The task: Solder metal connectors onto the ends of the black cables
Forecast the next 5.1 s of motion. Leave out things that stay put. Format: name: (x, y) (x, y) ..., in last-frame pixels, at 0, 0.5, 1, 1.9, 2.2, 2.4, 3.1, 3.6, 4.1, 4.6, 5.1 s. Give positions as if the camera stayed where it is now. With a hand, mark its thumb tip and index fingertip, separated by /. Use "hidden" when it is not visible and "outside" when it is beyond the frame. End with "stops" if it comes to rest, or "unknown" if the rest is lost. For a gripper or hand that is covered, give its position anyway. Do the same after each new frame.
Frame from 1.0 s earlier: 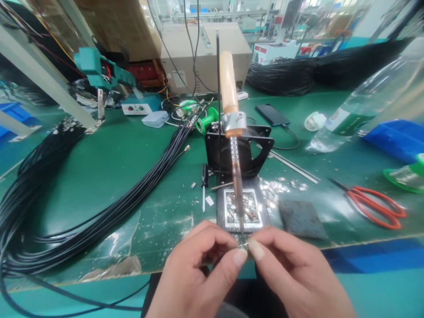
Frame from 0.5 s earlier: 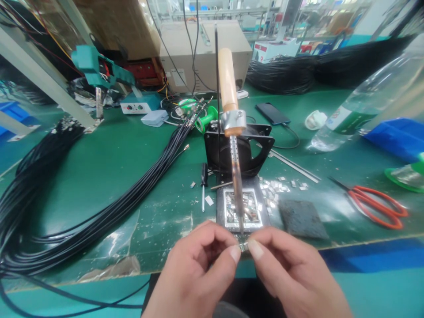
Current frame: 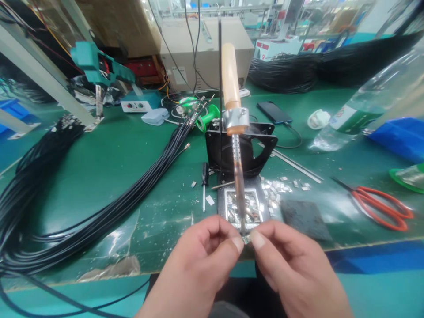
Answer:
black cable with metal connector: (246, 238) (247, 236) (247, 237) (247, 238) (248, 237) (247, 237) (246, 238) (246, 237) (244, 238) (245, 248) (247, 259)
left hand: (243, 237)/(238, 250) (243, 232)/(237, 247) (243, 233)/(235, 248) (243, 236)/(236, 253) (243, 233)/(236, 250) (242, 234)/(235, 250) (243, 233)/(236, 249) (242, 234)/(234, 250) (241, 234)/(232, 253) (246, 245)/(239, 263) (247, 261)/(241, 273)
right hand: (250, 230)/(251, 258) (249, 225)/(251, 253) (250, 226)/(252, 256) (242, 227)/(249, 241) (248, 225)/(254, 253) (247, 230)/(254, 260) (249, 229)/(252, 257) (252, 227)/(253, 255) (247, 228)/(251, 256) (252, 240)/(251, 265) (254, 248)/(250, 271)

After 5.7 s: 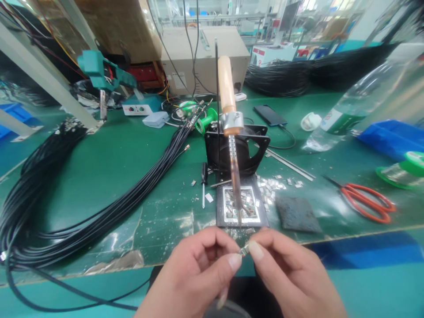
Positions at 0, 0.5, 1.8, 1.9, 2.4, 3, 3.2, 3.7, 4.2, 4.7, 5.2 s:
black cable with metal connector: (244, 252) (244, 256) (242, 261) (241, 261) (244, 260) (242, 259) (242, 259) (243, 262) (242, 266) (244, 268) (247, 277)
left hand: (248, 254)/(237, 267) (240, 257)/(243, 267) (232, 263)/(241, 275) (229, 264)/(240, 279) (222, 268)/(245, 276) (214, 272)/(247, 275) (212, 271)/(246, 277) (215, 268)/(238, 279) (226, 274)/(240, 284) (233, 283)/(237, 292) (230, 285)/(241, 302)
right hand: (249, 243)/(247, 265) (250, 245)/(248, 265) (247, 255)/(247, 276) (247, 254)/(246, 275) (247, 253)/(248, 277) (247, 253)/(247, 274) (245, 252)/(246, 275) (248, 253)/(248, 277) (246, 256)/(248, 281) (255, 288)/(252, 286) (254, 292)/(245, 291)

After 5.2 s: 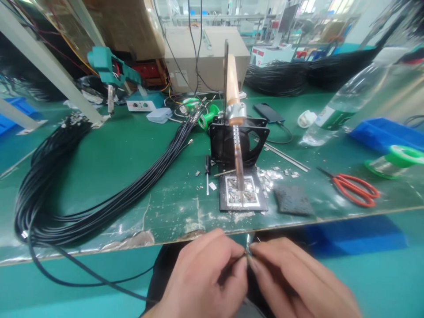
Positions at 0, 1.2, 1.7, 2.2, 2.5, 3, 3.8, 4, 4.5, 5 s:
black cable with metal connector: (248, 247) (253, 281) outside (266, 311) (257, 278) (250, 264) (247, 268) (247, 266) (247, 263) (245, 258)
short piece of thin solder wire: (258, 239) hidden hidden hidden hidden hidden hidden hidden (250, 254) hidden
left hand: (233, 255)/(243, 267) (240, 272)/(252, 300) (241, 303)/outside (246, 295)/(246, 302) (242, 280)/(243, 282) (229, 275)/(251, 265) (232, 279)/(246, 277) (233, 277)/(246, 280) (237, 269)/(243, 275) (231, 273)/(242, 277)
right hand: (255, 258)/(247, 258) (273, 276)/(266, 299) outside (260, 277)/(258, 289) (265, 265)/(258, 272) (247, 253)/(255, 281) (248, 254)/(255, 283) (250, 257)/(252, 282) (254, 255)/(252, 273) unknown

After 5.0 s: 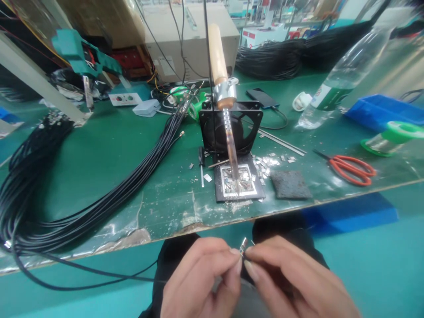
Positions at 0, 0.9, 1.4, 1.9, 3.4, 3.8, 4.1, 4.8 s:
black cable with metal connector: (242, 247) (241, 247) (243, 254) (244, 253) (246, 248) (248, 258) (248, 261) (250, 262)
short piece of thin solder wire: hidden hidden hidden hidden (260, 230) (258, 244) (256, 246) (255, 243)
left hand: (229, 264)/(240, 267) (228, 266)/(241, 263) (238, 266)/(245, 270) (242, 257)/(240, 271) (244, 245)/(239, 265) (246, 259)/(247, 274) (246, 263)/(248, 279) (248, 261)/(242, 281)

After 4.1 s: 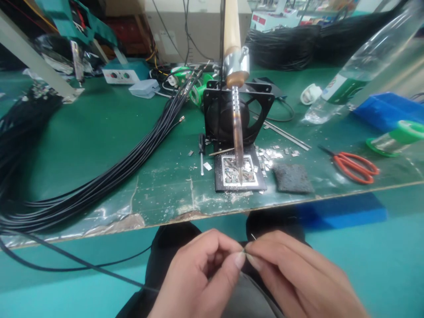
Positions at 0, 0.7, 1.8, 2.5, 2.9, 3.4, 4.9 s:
black cable with metal connector: (244, 251) (248, 252) (246, 246) (246, 238) (245, 225) (242, 199) (240, 200)
left hand: (243, 253)/(243, 269) (246, 251)/(237, 270) (246, 247)/(236, 262) (243, 233)/(238, 252) (239, 220)/(238, 236) (238, 195)/(234, 211) unknown
right hand: (259, 265)/(245, 256) (257, 246)/(250, 253) (250, 240)/(250, 264) (250, 233)/(250, 257) (250, 219)/(250, 241) (246, 193)/(244, 213) (244, 193)/(245, 214)

